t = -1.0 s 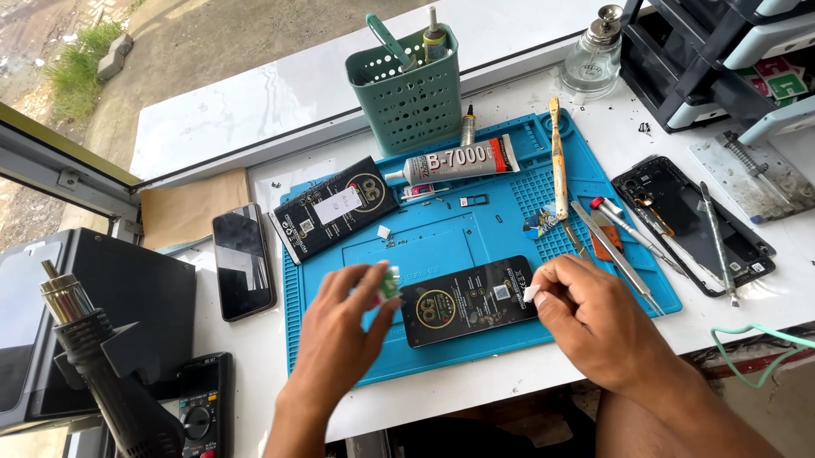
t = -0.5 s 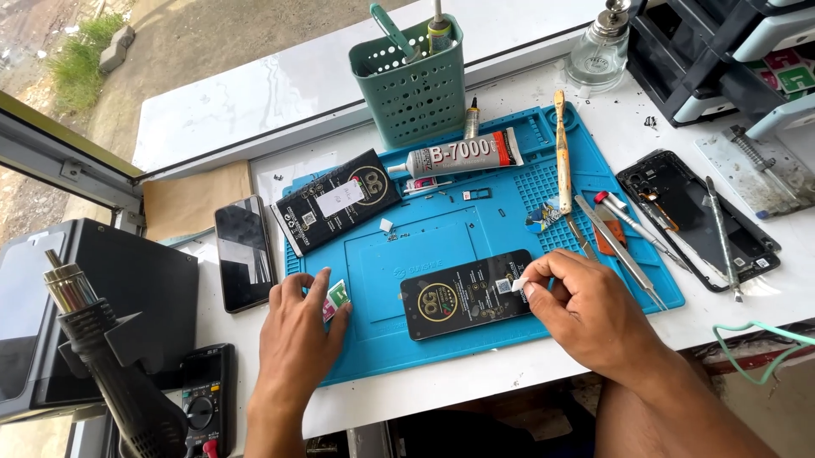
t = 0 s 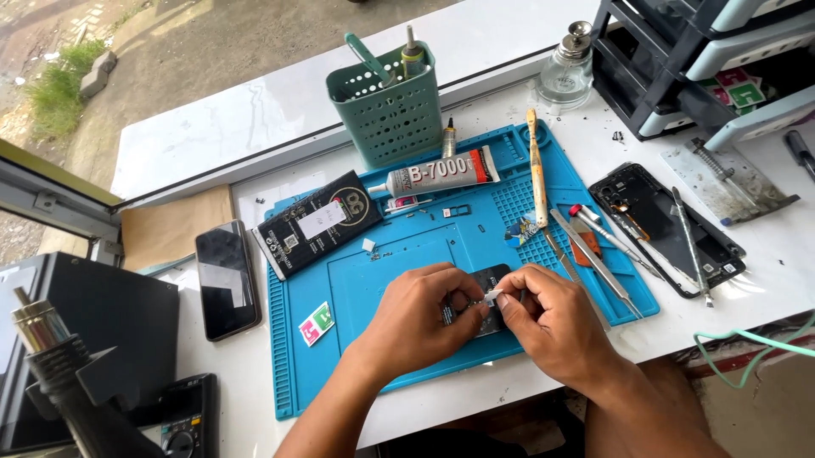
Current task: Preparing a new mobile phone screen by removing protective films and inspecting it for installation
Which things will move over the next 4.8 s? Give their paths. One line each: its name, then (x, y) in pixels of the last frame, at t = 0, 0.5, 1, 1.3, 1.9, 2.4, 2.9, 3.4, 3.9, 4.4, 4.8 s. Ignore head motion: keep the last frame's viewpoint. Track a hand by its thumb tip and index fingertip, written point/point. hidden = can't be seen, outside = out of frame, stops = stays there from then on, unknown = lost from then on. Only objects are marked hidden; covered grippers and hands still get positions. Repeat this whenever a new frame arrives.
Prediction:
small folded white wipe: (492, 296) (489, 298) (493, 298) (513, 296) (559, 286) (556, 290) (411, 318) (417, 321) (426, 321) stops
clear printed protective film: (474, 303) (474, 303) (474, 303) (474, 303) (474, 303) (474, 303) (474, 303) (462, 313) (463, 313) (459, 312) (455, 312)
left hand: (480, 309)/(478, 301) (477, 305)/(478, 304) (445, 295)/(446, 299) (379, 312)/(372, 310) (387, 318)/(379, 322) (391, 320)/(382, 325) (396, 332)/(400, 329) (398, 335)/(401, 328) (407, 385)/(390, 296) (401, 373)/(390, 298) (403, 370)/(392, 300)
right hand: (501, 298)/(497, 301) (497, 302)/(491, 303) (501, 302)/(499, 307) (525, 298)/(518, 302) (571, 288)/(565, 288) (565, 297)/(560, 297) (418, 312)/(418, 324) (422, 315)/(429, 331) (430, 315)/(430, 329) stops

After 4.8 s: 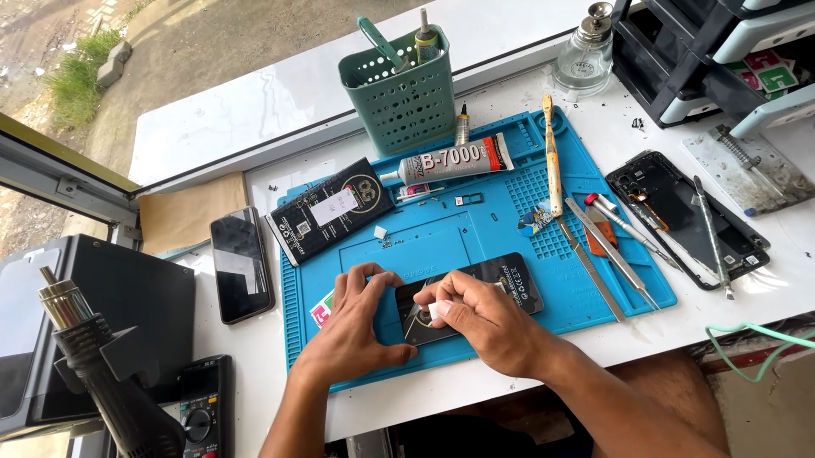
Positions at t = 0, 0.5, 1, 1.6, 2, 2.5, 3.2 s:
small folded white wipe: (436, 309) (450, 306) (480, 306) (582, 297) (624, 325) (655, 369) (721, 421)
clear printed protective film: (469, 295) (461, 300) (459, 309) (530, 297) (554, 301) (574, 323) (607, 350)
right hand: (441, 303)/(442, 320) (453, 300)/(458, 317) (488, 298)/(488, 320) (591, 298)/(596, 309) (638, 326)/(637, 333) (674, 372)/(665, 375) (744, 422)/(723, 435)

